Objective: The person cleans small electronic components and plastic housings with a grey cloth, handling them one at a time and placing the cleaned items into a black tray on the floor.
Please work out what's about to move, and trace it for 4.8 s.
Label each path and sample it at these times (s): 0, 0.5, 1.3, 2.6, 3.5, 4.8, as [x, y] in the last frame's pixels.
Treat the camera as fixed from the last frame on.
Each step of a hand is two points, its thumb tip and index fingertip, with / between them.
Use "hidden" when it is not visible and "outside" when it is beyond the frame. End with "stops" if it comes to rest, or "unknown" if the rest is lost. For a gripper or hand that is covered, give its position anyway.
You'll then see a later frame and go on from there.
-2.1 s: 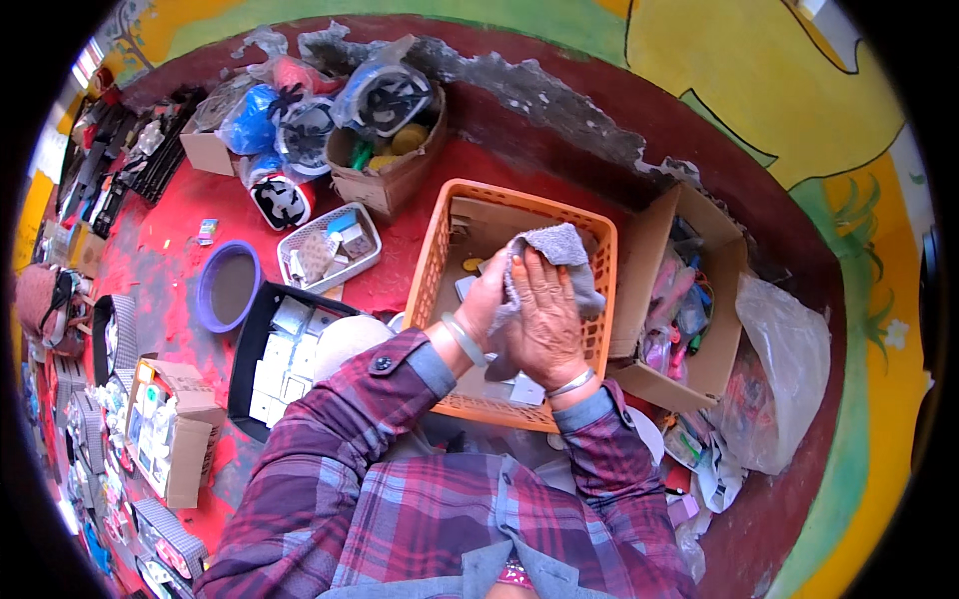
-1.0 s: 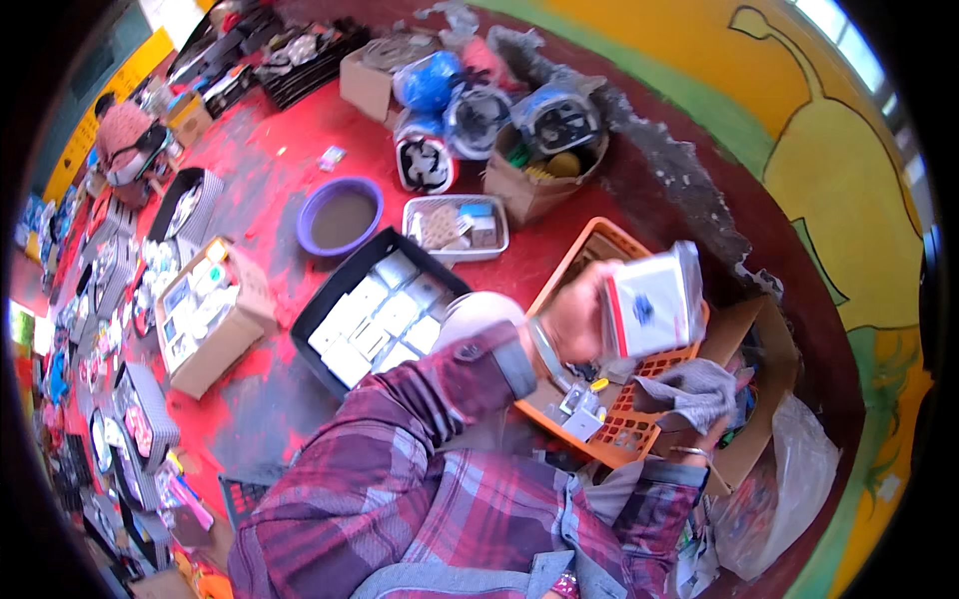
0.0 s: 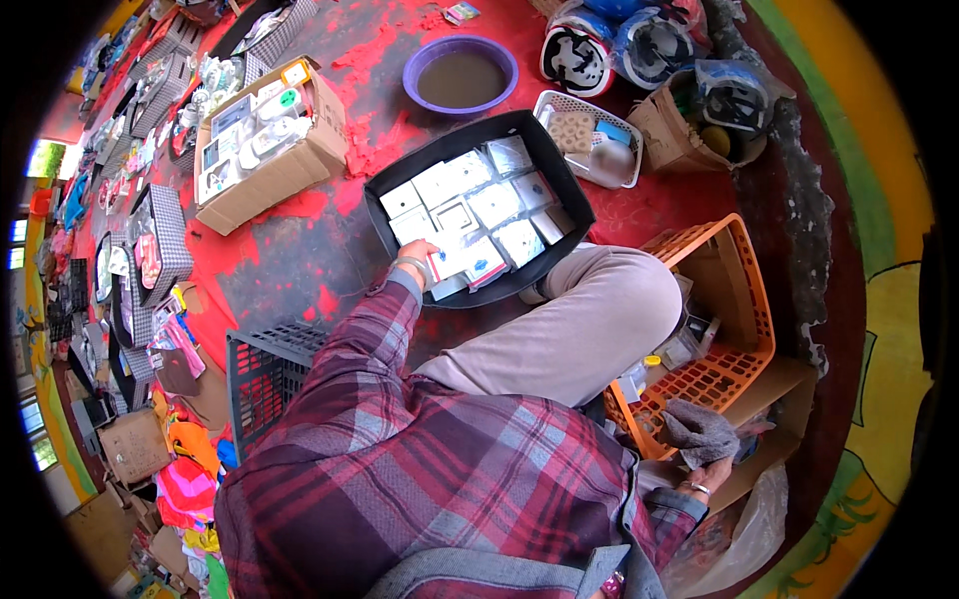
grey cloth: [698, 431] [691, 428] [734, 433] [759, 497] [779, 457] [794, 421]
white switch plate in clear zip bag: [445, 258] [449, 271] [442, 194] hidden hidden hidden
white square wall plate with dark back: [629, 386] [629, 386] [629, 386] [617, 394] [791, 351] [794, 339]
left hand: [436, 244]/[435, 239] [437, 266]/[421, 245] [488, 200]/[484, 183] [617, 386]/[618, 384] [793, 312]/[798, 316] [794, 281]/[806, 326]
right hand: [731, 436]/[722, 425] [727, 431]/[716, 421] [756, 466]/[760, 441] [774, 513]/[780, 494] [795, 477]/[800, 452] [808, 449]/[817, 415]

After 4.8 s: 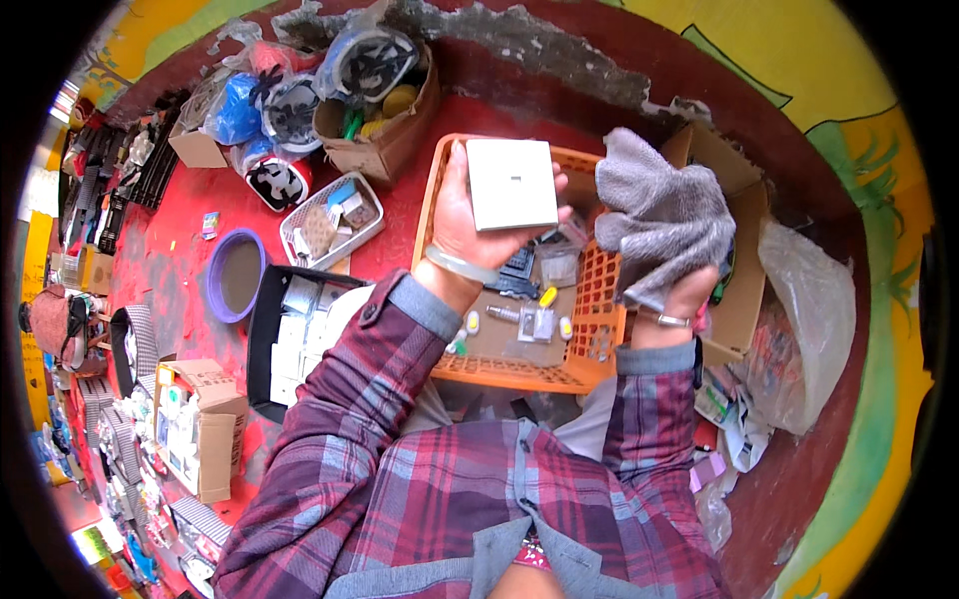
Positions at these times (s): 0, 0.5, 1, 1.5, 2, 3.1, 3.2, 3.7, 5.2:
grey cloth: [664, 219] [562, 223] [639, 234] [557, 242] [558, 245] [558, 229] [556, 232] [554, 232] [561, 237]
white square wall plate with dark back: [511, 184] [533, 203] [554, 223] [535, 212] [543, 221] [535, 220] [537, 223] [533, 227] [544, 228]
left hand: [452, 145]/[536, 143] [521, 197]/[568, 207] [506, 172]/[581, 183] [492, 171]/[563, 169] [511, 185]/[569, 182] [503, 177]/[564, 181] [510, 177]/[565, 187] [514, 183]/[558, 191] [516, 183]/[574, 191]
right hand: [722, 218]/[684, 178] [529, 260]/[528, 222] [692, 214]/[651, 193] [556, 262]/[562, 228] [558, 261]/[560, 228] [562, 253]/[570, 209] [559, 256]/[566, 207] [563, 251]/[566, 202] [568, 260]/[563, 235]

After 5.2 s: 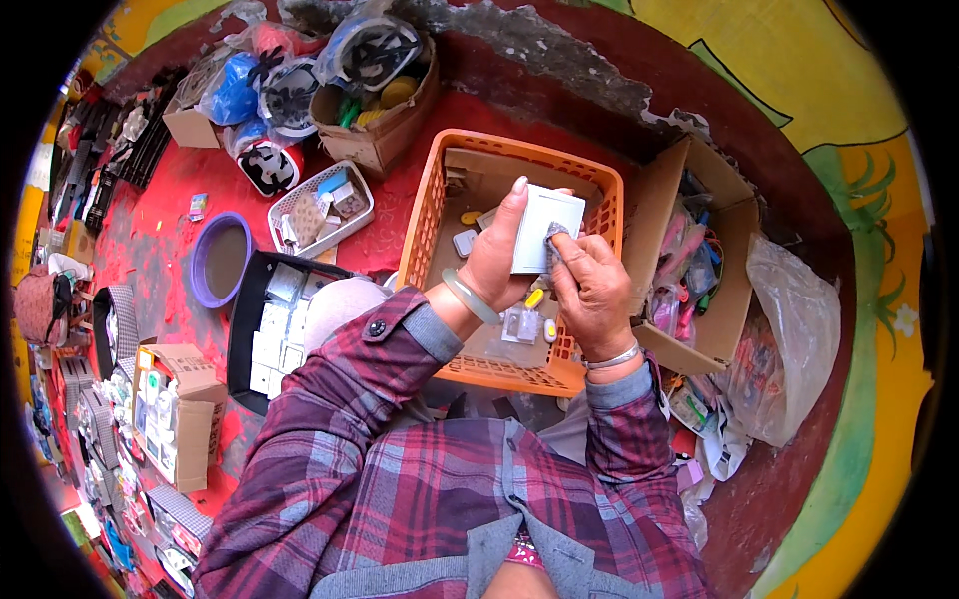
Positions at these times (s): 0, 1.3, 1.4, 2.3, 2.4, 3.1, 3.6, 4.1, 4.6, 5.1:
grey cloth: [556, 240] [567, 217] [539, 213] [542, 211] [569, 211] [614, 244] [560, 276] [603, 228] [640, 247] [557, 212]
white square wall plate with dark back: [547, 231] [539, 243] [530, 222] [539, 265] [552, 267] [538, 216] [551, 234] [534, 208] [528, 219] [535, 269]
left hand: [514, 182]/[572, 195] [523, 197]/[570, 204] [508, 181]/[562, 189] [537, 207]/[573, 223] [540, 211]/[579, 231] [494, 172]/[546, 173] [513, 185]/[555, 198] [502, 178]/[551, 187] [483, 167]/[557, 177] [530, 212]/[571, 213]
right hand: [562, 263]/[558, 237] [561, 231]/[571, 189] [535, 251]/[543, 202] [558, 230]/[550, 202] [590, 215]/[574, 208] [646, 221]/[613, 194] [591, 229]/[579, 210] [564, 253]/[564, 226] [700, 245]/[677, 214] [565, 238]/[555, 206]

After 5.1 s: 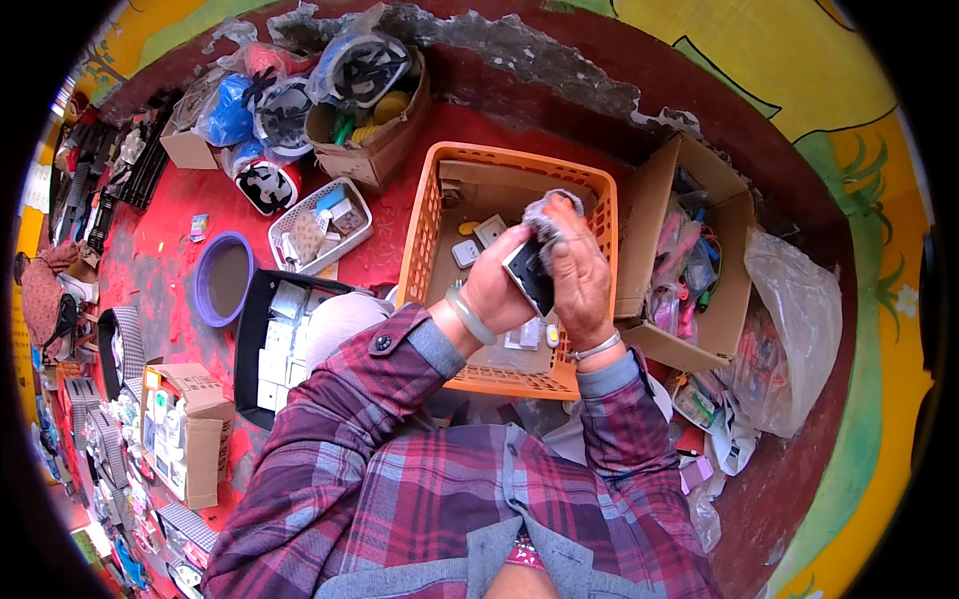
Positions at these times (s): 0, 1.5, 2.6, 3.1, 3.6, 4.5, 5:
grey cloth: [548, 219] [592, 267] [570, 272] [578, 260] [566, 260] [561, 260] [548, 266]
white square wall plate with dark back: [530, 276] [550, 275] [515, 211] [548, 245] [537, 255] [531, 264] [519, 214]
left hand: [523, 220]/[563, 218] [532, 230]/[585, 242] [494, 182]/[509, 176] [544, 220]/[547, 212] [530, 213]/[535, 225] [538, 225]/[538, 237] [491, 175]/[514, 184]
right hand: [557, 243]/[546, 212] [622, 217]/[605, 212] [597, 229]/[576, 237] [589, 222]/[571, 219] [565, 231]/[551, 232] [567, 227]/[554, 236] [599, 223]/[568, 214]

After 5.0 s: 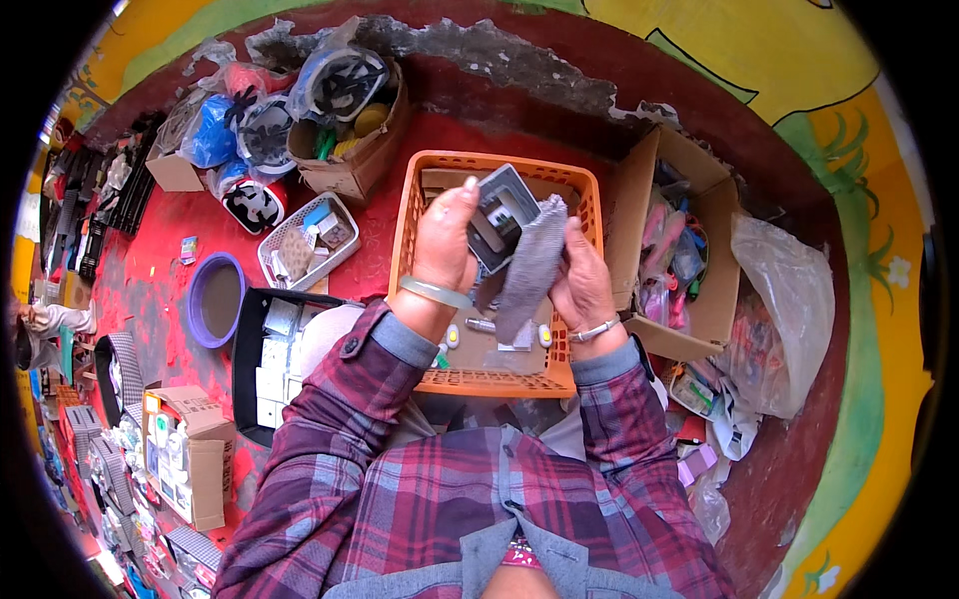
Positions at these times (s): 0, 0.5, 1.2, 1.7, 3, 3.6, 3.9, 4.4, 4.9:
grey cloth: [532, 267] [552, 260] [588, 259] [531, 285] [529, 230] [582, 215] [561, 232] [569, 234] [601, 222]
white square wall plate with dark back: [499, 217] [521, 258] [510, 246] [496, 227] [498, 221] [519, 237] [526, 262] [530, 244] [511, 221]
left hand: [469, 180]/[492, 188] [527, 222]/[533, 241] [496, 193]/[512, 215] [471, 183]/[492, 200] [466, 202]/[495, 198] [498, 207]/[524, 215] [518, 223]/[533, 236] [507, 203]/[523, 210] [456, 184]/[517, 185]
right hand: [579, 220]/[548, 214] [549, 240]/[538, 235] [616, 211]/[593, 207] [531, 244]/[519, 245] [521, 238]/[530, 204] [598, 212]/[582, 194] [565, 223]/[553, 215] [562, 231]/[565, 207] [640, 223]/[641, 192]

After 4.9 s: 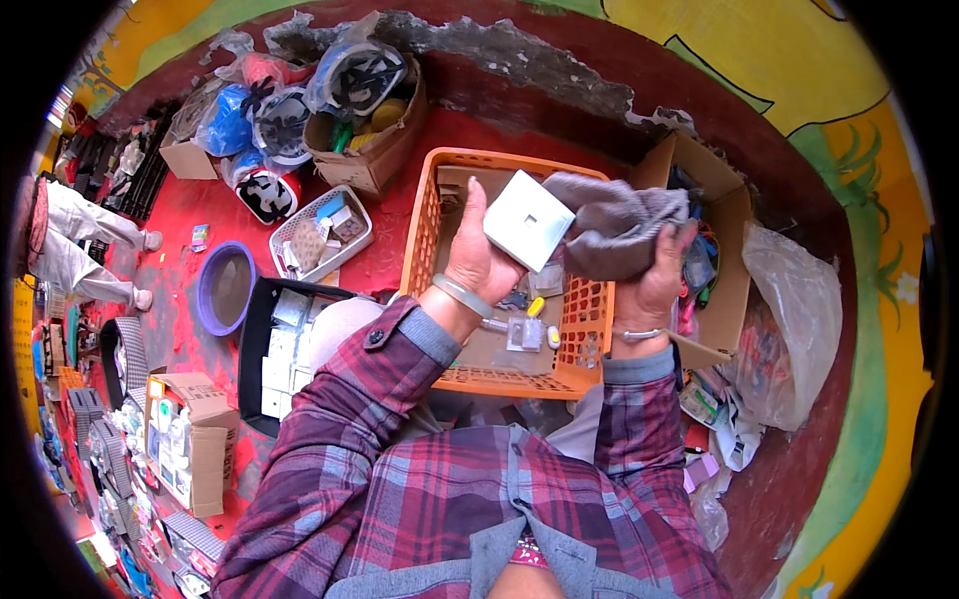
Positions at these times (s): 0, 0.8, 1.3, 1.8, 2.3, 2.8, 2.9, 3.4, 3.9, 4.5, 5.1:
grey cloth: [617, 225] [546, 210] [564, 216] [625, 252] [554, 239] [546, 240] [550, 252] [560, 287] [541, 246] [605, 278] [572, 258]
white square wall plate with dark back: [527, 220] [538, 261] [543, 285] [537, 226] [541, 232] [537, 231] [539, 229] [547, 233] [534, 239] [533, 222] [550, 246]
left hand: [475, 180]/[535, 184] [510, 211]/[550, 211] [528, 227]/[570, 235] [515, 209]/[544, 196] [524, 216]/[550, 209] [532, 228]/[546, 206] [536, 233]/[545, 207] [559, 248]/[555, 199] [527, 211]/[549, 213] [509, 197]/[538, 188] [541, 222]/[564, 218]
right hand: [655, 227]/[657, 197] [527, 248]/[536, 200] [571, 225]/[571, 207] [641, 219]/[637, 210] [563, 260]/[558, 237] [551, 262]/[548, 242] [549, 260]/[547, 241] [567, 251]/[557, 237] [553, 263]/[543, 243] [628, 241]/[617, 222] [567, 262]/[566, 249]

